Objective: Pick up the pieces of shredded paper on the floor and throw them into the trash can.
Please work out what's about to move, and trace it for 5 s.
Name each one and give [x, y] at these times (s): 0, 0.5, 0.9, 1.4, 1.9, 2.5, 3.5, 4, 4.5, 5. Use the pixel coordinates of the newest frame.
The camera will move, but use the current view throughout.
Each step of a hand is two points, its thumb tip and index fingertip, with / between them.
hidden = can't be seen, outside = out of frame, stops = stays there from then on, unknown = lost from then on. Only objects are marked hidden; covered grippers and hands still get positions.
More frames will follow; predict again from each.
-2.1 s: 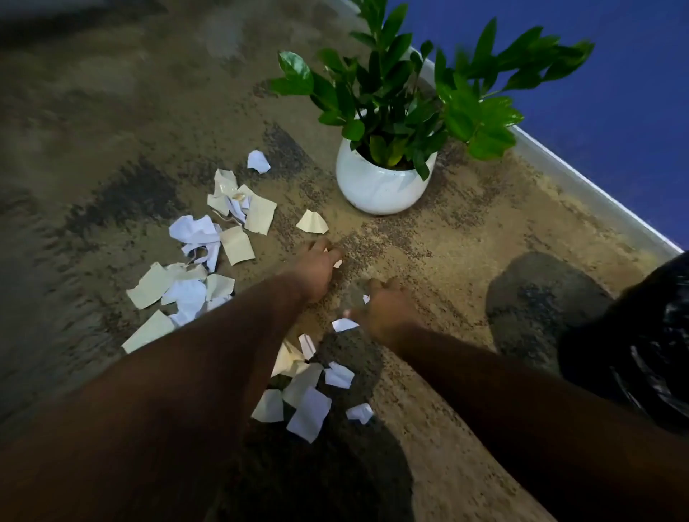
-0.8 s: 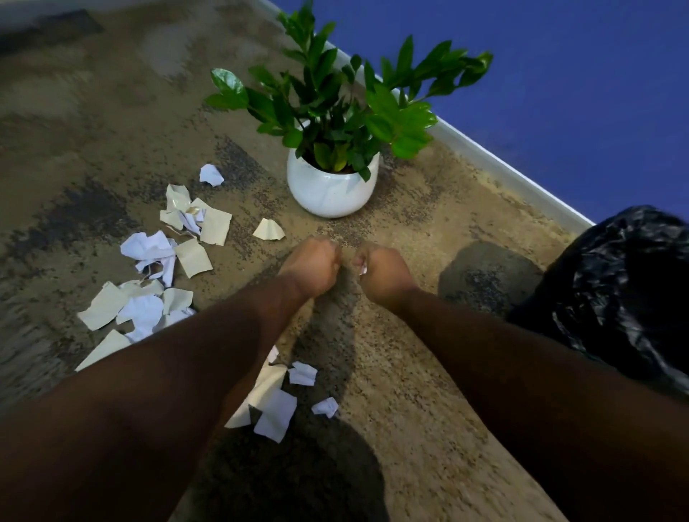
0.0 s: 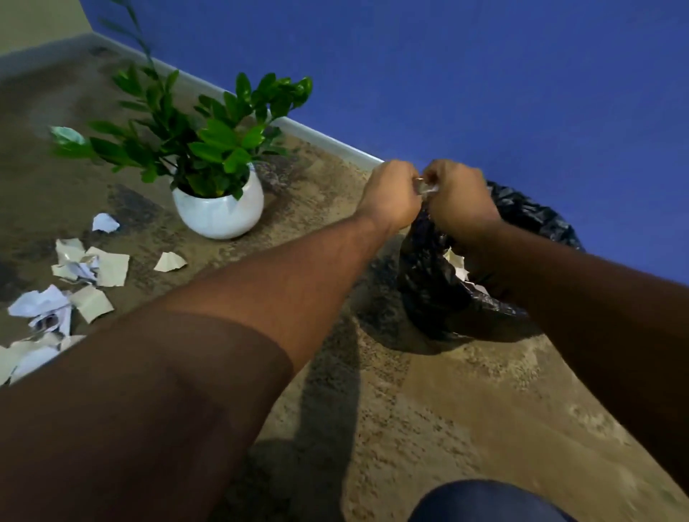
small white paper scraps: [427, 187] [482, 236] hidden hidden hidden hidden hidden hidden hidden hidden
bunch of white and cream paper scraps: [30, 357] [30, 357] [30, 357] [30, 357] [30, 357] [44, 369] [107, 310] [245, 211] [466, 178] [512, 226]
left hand: [410, 192]/[415, 198] [470, 244]/[482, 221] [433, 218]/[440, 196] [250, 248]/[242, 231] [96, 317]/[77, 281] [69, 401]/[40, 327] [106, 320]/[109, 312] [246, 217]/[250, 219] [459, 184]/[459, 176] [509, 246]/[509, 202]
right hand: [441, 194]/[426, 186] [496, 246]/[481, 223] [460, 215]/[443, 208] [277, 240]/[278, 230] [125, 306]/[124, 295] [69, 404]/[65, 328] [112, 309]/[116, 308] [264, 234]/[255, 236] [470, 180]/[475, 168] [516, 226]/[520, 209]

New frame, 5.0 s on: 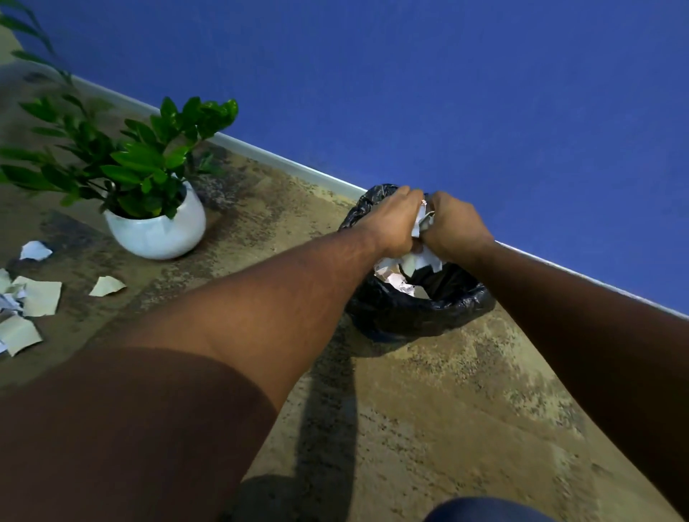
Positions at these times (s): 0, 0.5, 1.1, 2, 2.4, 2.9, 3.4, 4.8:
bunch of white and cream paper scraps: [422, 228] [393, 273] hidden hidden hidden hidden hidden hidden
bunch of white and cream paper scraps: [127, 441] [127, 441] [127, 441] [115, 427] [117, 429] [119, 418] [135, 342] [422, 238]
left hand: [422, 246]/[419, 206] [421, 271]/[412, 200] [213, 277]/[207, 215] [51, 484]/[100, 373] [71, 456]/[102, 386] [80, 413]/[92, 408] [93, 348]/[91, 347] [418, 249]/[418, 225]
right hand: [426, 228]/[430, 212] [429, 232]/[417, 217] [210, 243]/[206, 225] [99, 480]/[90, 397] [92, 458]/[84, 402] [87, 433]/[85, 423] [96, 361]/[99, 349] [429, 248]/[425, 225]

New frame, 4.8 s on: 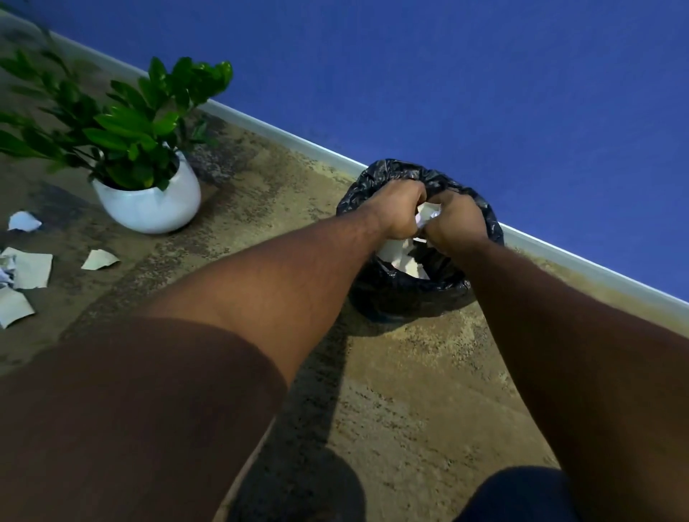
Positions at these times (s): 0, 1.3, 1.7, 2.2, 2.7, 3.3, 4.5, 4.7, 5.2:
bunch of cream and white paper scraps: outside outside outside outside outside [75, 273] [393, 217] [394, 226] hidden
left hand: [420, 228]/[421, 202] [10, 334]/[12, 294] outside outside [11, 389]/[24, 380] [93, 276]/[91, 275] [393, 221]/[396, 167] [389, 221]/[396, 163] [306, 209]/[311, 183]
right hand: [431, 227]/[428, 203] [48, 353]/[70, 321] outside/[49, 357] [4, 438]/[12, 379] [15, 392]/[11, 399] [104, 274]/[111, 272] [413, 230]/[424, 198] [420, 228]/[424, 204] [329, 191]/[323, 180]

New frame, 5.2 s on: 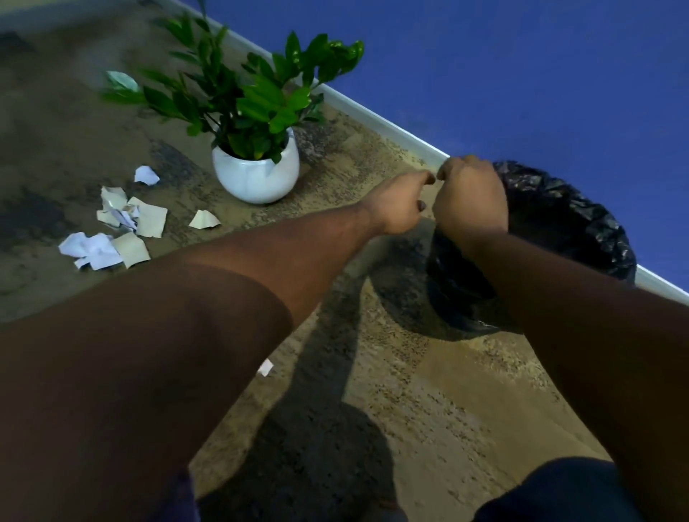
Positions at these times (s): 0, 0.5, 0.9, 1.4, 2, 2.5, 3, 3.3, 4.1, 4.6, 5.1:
creased cream paper scrap: [203, 220] [203, 220] [199, 216] [203, 221] [286, 231] [492, 171] hidden hidden hidden hidden hidden
small crumpled white paper scrap: [265, 368] [265, 368] [254, 368] [277, 309] [308, 232] hidden hidden hidden hidden hidden hidden
bunch of cream and white paper scraps: [118, 229] [118, 229] [118, 229] [118, 229] [118, 229] [118, 229] [118, 229] [118, 229] [118, 229] [127, 227] [137, 229]
left hand: [422, 203]/[430, 177] [248, 258]/[250, 243] [221, 241]/[222, 215] [218, 232]/[227, 220] [282, 221]/[281, 216] [488, 177]/[492, 177] [528, 212]/[541, 217] [490, 192]/[497, 198] [198, 212]/[196, 210] [122, 263]/[85, 204] [124, 255]/[116, 189]
right hand: [457, 188]/[449, 175] [269, 276]/[266, 273] [256, 362]/[252, 324] [254, 352]/[258, 348] [308, 226]/[310, 224] [501, 176]/[507, 164] [543, 220]/[543, 209] [509, 191]/[509, 184] [214, 210]/[220, 206] [129, 253]/[142, 202] [139, 254]/[127, 197]

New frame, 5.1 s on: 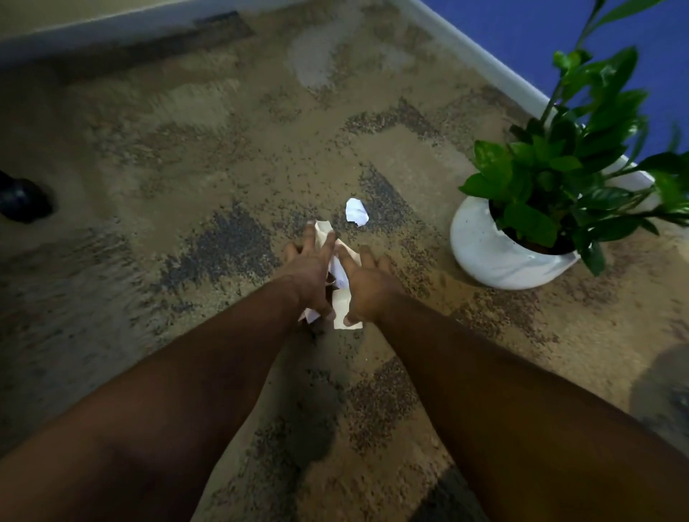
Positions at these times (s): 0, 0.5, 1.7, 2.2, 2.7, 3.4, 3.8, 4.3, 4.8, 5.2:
bunch of cream and white paper scraps: [336, 278] [339, 301] outside outside outside hidden hidden hidden hidden hidden
rounded white paper scrap: [356, 212] [356, 212] [356, 212] [356, 212] [356, 212] [356, 212] [356, 212] [356, 212] [361, 215] [365, 231]
folded white paper scrap: hidden [291, 289] [291, 289] [291, 289] [291, 289] [291, 289] [291, 289] [291, 289] [319, 315] [335, 303]
left hand: [328, 319]/[332, 232] [336, 300]/[338, 299] outside outside outside outside [568, 330]/[548, 318] [359, 254]/[359, 241] [358, 222]/[359, 189] [356, 228]/[363, 220]
right hand: [345, 323]/[343, 245] [346, 311]/[346, 300] outside outside outside outside [616, 364]/[620, 346] [385, 333]/[380, 320] [328, 331]/[318, 301] [336, 327]/[329, 299]

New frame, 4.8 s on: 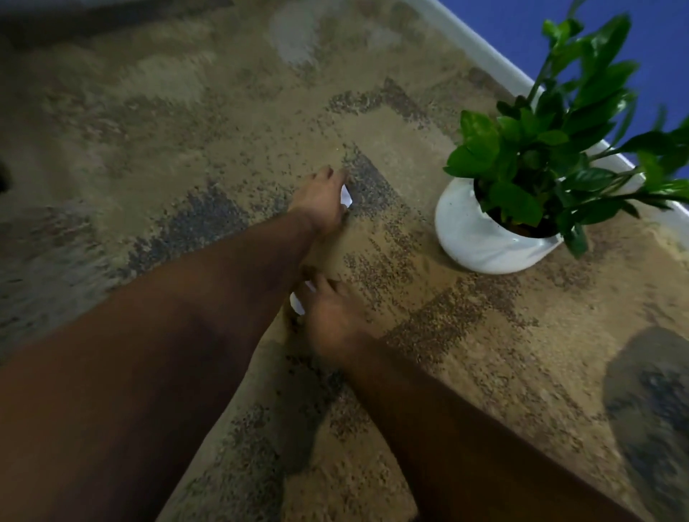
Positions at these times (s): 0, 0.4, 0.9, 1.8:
rounded white paper scrap: [344, 197] [348, 215] [371, 254] outside
folded white paper scrap: [299, 300] [317, 287] [398, 331] outside
left hand: [341, 204]/[342, 169] [339, 210]/[346, 202] [365, 261]/[365, 249] outside
right hand: [308, 317]/[298, 286] [317, 312]/[310, 284] [393, 336]/[392, 320] outside

